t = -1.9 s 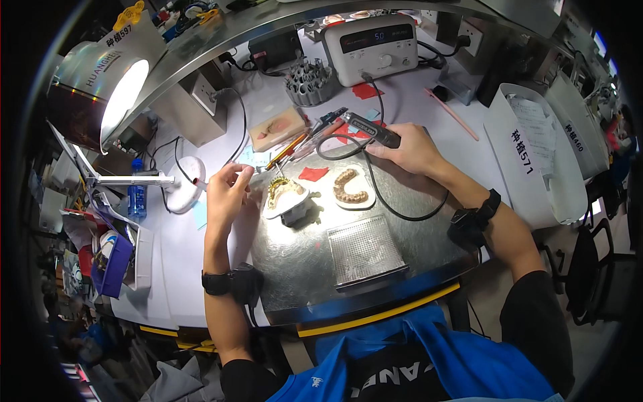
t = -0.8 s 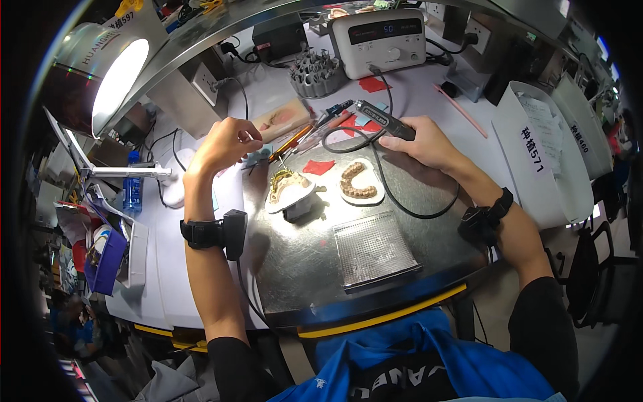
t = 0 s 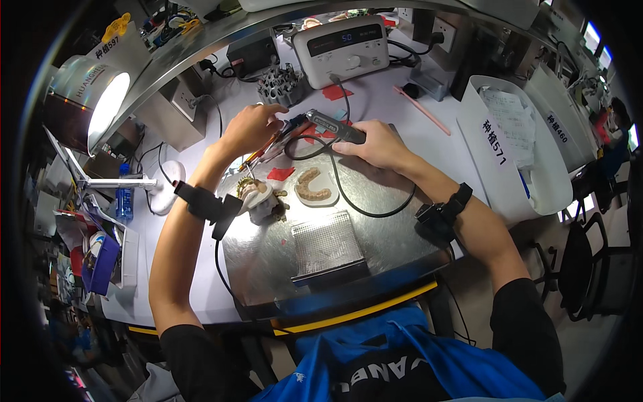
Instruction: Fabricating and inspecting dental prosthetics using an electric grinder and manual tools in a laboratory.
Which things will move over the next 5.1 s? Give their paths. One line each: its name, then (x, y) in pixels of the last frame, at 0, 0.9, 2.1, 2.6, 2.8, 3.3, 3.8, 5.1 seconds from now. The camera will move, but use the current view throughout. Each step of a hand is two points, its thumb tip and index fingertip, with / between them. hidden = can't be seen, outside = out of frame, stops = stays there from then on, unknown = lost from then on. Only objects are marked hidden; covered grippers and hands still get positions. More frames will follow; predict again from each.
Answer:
dark electric grinder handpiece: (338, 128) (320, 170) (340, 133) (328, 83) (326, 88) (312, 84) (323, 107) (369, 131)
polishing disc bur: hidden (259, 145) (311, 69) (279, 16) (281, 17) (263, 13) (283, 34) (312, 129)
left hand: (281, 124)/(284, 117) (268, 152)/(267, 137) (336, 139)/(352, 111) (292, 59)/(297, 50) (299, 59)/(305, 50) (280, 54)/(285, 47) (295, 69)/(300, 56) (277, 215)/(269, 165)
right hand: (337, 149)/(349, 146) (322, 194)/(330, 176) (341, 192)/(338, 183) (444, 342)/(447, 334) (447, 334)/(448, 327) (447, 323)/(450, 316) (449, 326)/(455, 318) (387, 144)/(385, 132)

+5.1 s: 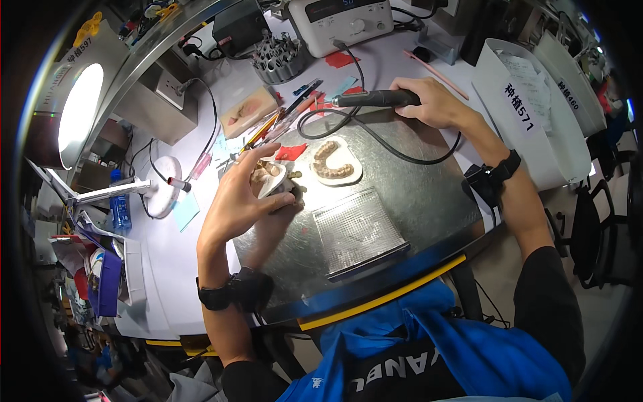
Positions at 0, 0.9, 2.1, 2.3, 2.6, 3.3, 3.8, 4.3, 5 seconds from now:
dental model with gold framework: (268, 178) (239, 173) (254, 185) (258, 190) (264, 188) (267, 188) (274, 196) (275, 188) (286, 189)
dental model with tan teeth: (336, 163) (336, 165) (336, 145) stops
left hand: (292, 202)/(276, 145) (296, 179)/(302, 169) (246, 167)/(241, 153) (245, 167)/(240, 155) (255, 173)/(249, 155) (256, 175)/(256, 174) (274, 167)/(276, 160) (274, 162)/(277, 153) (283, 151)/(280, 132)
right hand: (403, 112)/(400, 99) (349, 182)/(325, 141) (300, 200)/(275, 186) (303, 208)/(273, 193) (304, 209)/(273, 196) (304, 209)/(273, 197) (322, 197)/(316, 184) (321, 179)/(313, 172) (300, 131)/(299, 125)

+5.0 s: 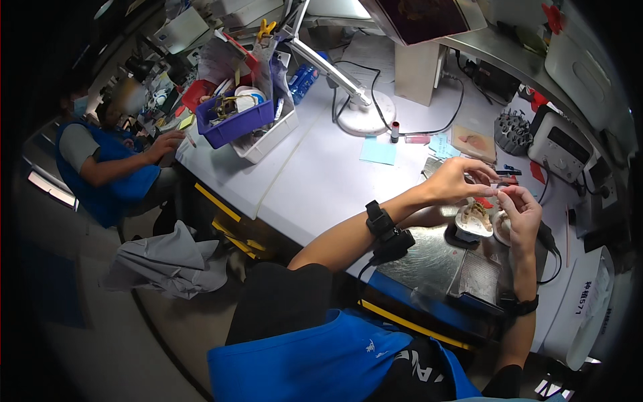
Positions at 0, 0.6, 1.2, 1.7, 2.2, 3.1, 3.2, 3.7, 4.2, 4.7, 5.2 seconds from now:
left hand: (490, 197)/(492, 182) (474, 182)/(472, 178) (470, 189)/(460, 197) (472, 190)/(465, 189) (470, 194)/(467, 188) (471, 193)/(468, 191) (470, 193)/(467, 192) (475, 204)/(482, 186) (471, 195)/(475, 185) (469, 181)/(473, 175) (466, 181)/(470, 172)
right hand: (500, 194)/(500, 189) (498, 211)/(500, 204) stops

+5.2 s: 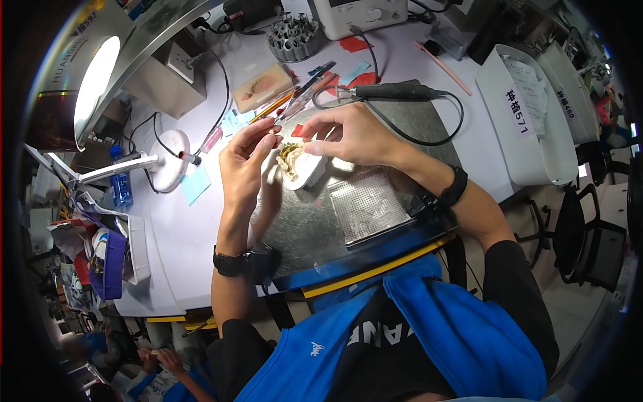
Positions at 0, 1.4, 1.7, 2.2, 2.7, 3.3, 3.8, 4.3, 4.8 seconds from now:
left hand: (271, 136)/(272, 123) (259, 138)/(259, 132) outside outside (288, 401)/(285, 400) (276, 386)/(275, 382) stops
right hand: (310, 150)/(304, 134) (310, 166)/(296, 142) (316, 150)/(301, 131) (420, 104)/(405, 80) (278, 339)/(278, 333) (195, 353)/(201, 343) (201, 348)/(206, 341) (201, 350)/(210, 346) (203, 344)/(211, 344)

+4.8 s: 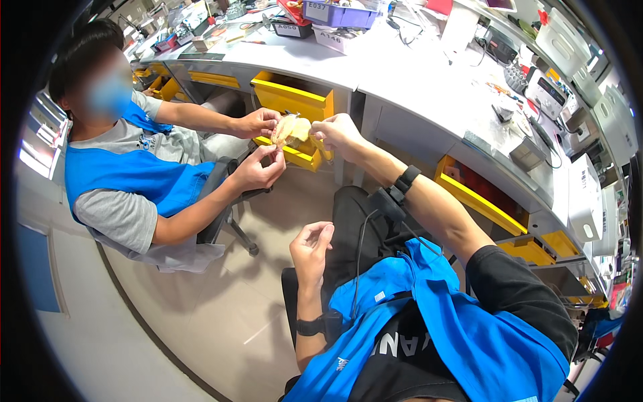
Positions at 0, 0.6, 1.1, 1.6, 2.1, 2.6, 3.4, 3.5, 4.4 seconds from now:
flat yellow cracker: (298, 129) (348, 193) (439, 360) (472, 312) (472, 312) (472, 312) (462, 390) (463, 390) (477, 260)
left hand: (331, 226)/(330, 223) (339, 227)/(339, 225) (349, 228)/(349, 226) (350, 234)/(350, 232) (399, 219)/(398, 218) (420, 226)/(419, 225) (440, 236)/(439, 235) (440, 236)/(438, 234) (419, 228)/(419, 227)
right hand: (312, 129)/(319, 138) (398, 169)/(397, 176) (500, 270)/(485, 273) (424, 213)/(422, 217) (450, 219)/(448, 221) (544, 246)/(551, 235) (563, 316)/(588, 308) (564, 315)/(588, 307) (548, 232)/(560, 227)

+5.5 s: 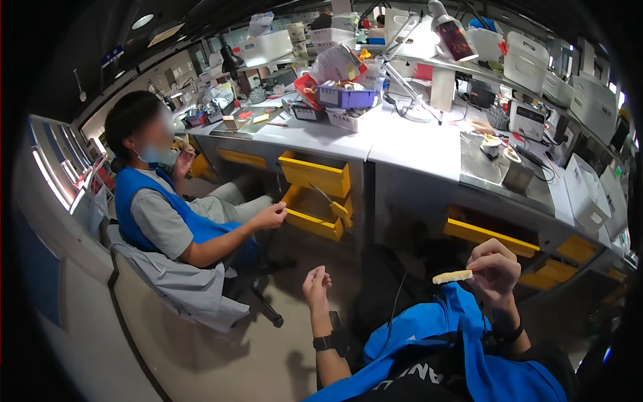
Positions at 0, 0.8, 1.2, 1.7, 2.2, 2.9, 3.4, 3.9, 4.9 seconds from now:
flat yellow cracker: (452, 276) (417, 291) (412, 293) (424, 290) (436, 340) (443, 350) (451, 354) (438, 354) (409, 340)
left hand: (322, 268)/(324, 267) (319, 259)/(322, 259) (318, 261)/(320, 262) (318, 260)/(320, 261) (323, 260)/(324, 260) (322, 262)/(322, 262) (276, 280)/(274, 238) (325, 288)/(316, 223) (469, 52)/outside
right hand: (464, 277)/(470, 267) (443, 292)/(446, 284) (441, 296)/(444, 290) (454, 292)/(456, 286) (458, 326)/(459, 316) (462, 334)/(461, 322) (469, 332)/(469, 320) (465, 330)/(464, 320) (440, 332)/(435, 326)

